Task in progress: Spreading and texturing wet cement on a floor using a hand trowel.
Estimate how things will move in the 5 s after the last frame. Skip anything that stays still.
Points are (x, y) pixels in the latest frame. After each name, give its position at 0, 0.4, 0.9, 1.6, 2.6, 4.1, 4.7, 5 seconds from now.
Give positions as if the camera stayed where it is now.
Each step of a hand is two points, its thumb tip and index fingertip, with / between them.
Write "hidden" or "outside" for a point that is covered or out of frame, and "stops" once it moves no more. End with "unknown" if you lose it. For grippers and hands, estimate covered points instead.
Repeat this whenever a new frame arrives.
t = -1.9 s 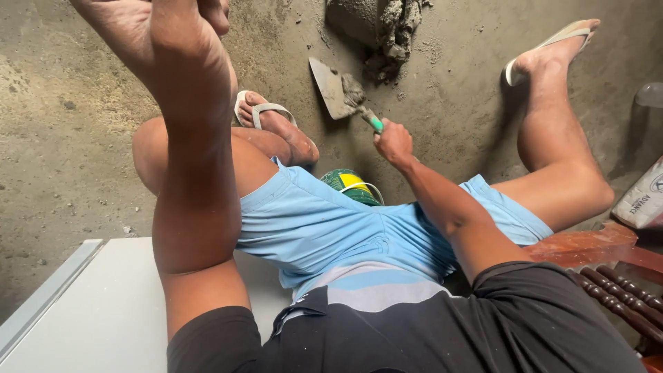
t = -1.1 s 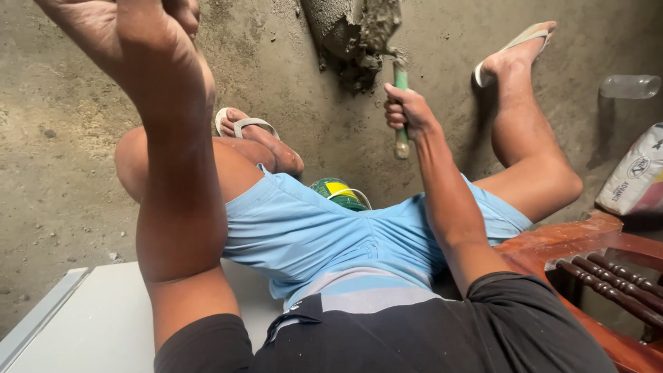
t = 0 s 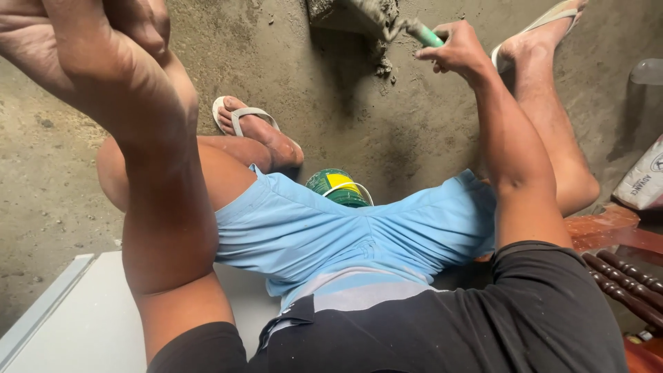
hand trowel with green handle: (396, 27) (401, 38) (408, 52) (336, 58) (359, 43) (406, 50) outside outside
left hand: outside/(87, 16) outside/(145, 36) outside/(193, 19) outside outside/(175, 25) outside outside outside
right hand: (411, 57)/(424, 52) (397, 68)/(408, 77) (391, 93)/(402, 99) (347, 99)/(348, 95) (345, 92)/(359, 94) (417, 83)/(404, 107) (352, 7)/(344, 26) (352, 6)/(343, 31)

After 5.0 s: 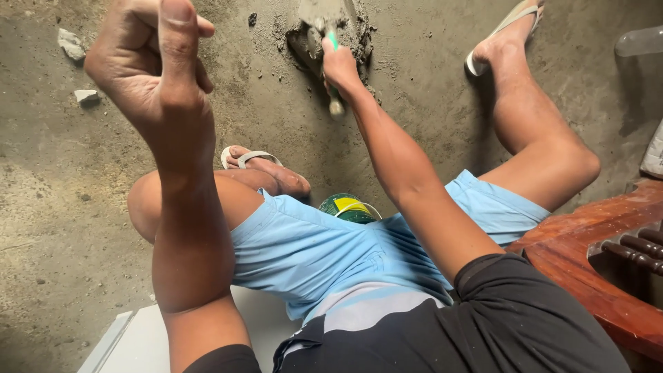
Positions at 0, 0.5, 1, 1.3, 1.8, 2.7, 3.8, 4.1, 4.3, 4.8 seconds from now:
hand trowel with green handle: (327, 25) (366, 115) (345, 17) (344, 55) (381, 121) (356, 84) (339, 33) (353, 85) (365, 111) (379, 47)
left hand: outside/(201, 39) (158, 18)/(187, 53) (190, 12)/(208, 51) (197, 22)/(210, 57) (150, 21)/(180, 63) (212, 23)/(162, 33) (212, 18)/(177, 89) (220, 12)/(164, 90) (209, 12)/(155, 87) (208, 2)/(178, 81)
right hand: (325, 41)/(321, 63) (379, 139)/(390, 156) (352, 27)/(352, 59) (355, 75)/(356, 93) (401, 143)/(409, 159) (367, 97)/(375, 118) (347, 42)/(351, 75) (367, 98)/(373, 118) (380, 128)/(387, 145) (397, 61)/(403, 85)

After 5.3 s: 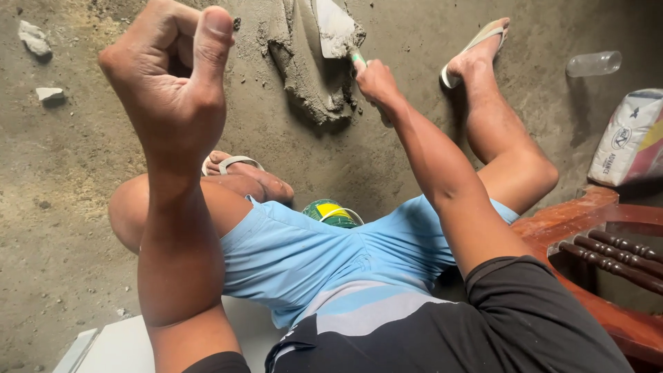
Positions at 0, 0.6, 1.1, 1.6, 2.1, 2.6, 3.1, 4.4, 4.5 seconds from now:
hand trowel with green handle: (348, 46) (372, 100) (412, 93) (441, 86) (458, 31) (455, 26) (458, 44) (306, 65) (309, 74)
left hand: (219, 8)/(223, 52) (208, 9)/(212, 54) outside/(199, 29) (201, 9)/(206, 38) (321, 63)/(318, 88) (355, 197)/(353, 189) (134, 115)/(153, 133) (180, 118)/(177, 165) (180, 122)/(191, 170)
right hand: (359, 64)/(359, 82) (384, 121)/(388, 134) (427, 117)/(432, 139) (441, 131)/(451, 135) (437, 80)/(439, 76) (452, 122)/(450, 109) (452, 48)/(452, 55) (321, 84)/(320, 96) (322, 93)/(321, 98)

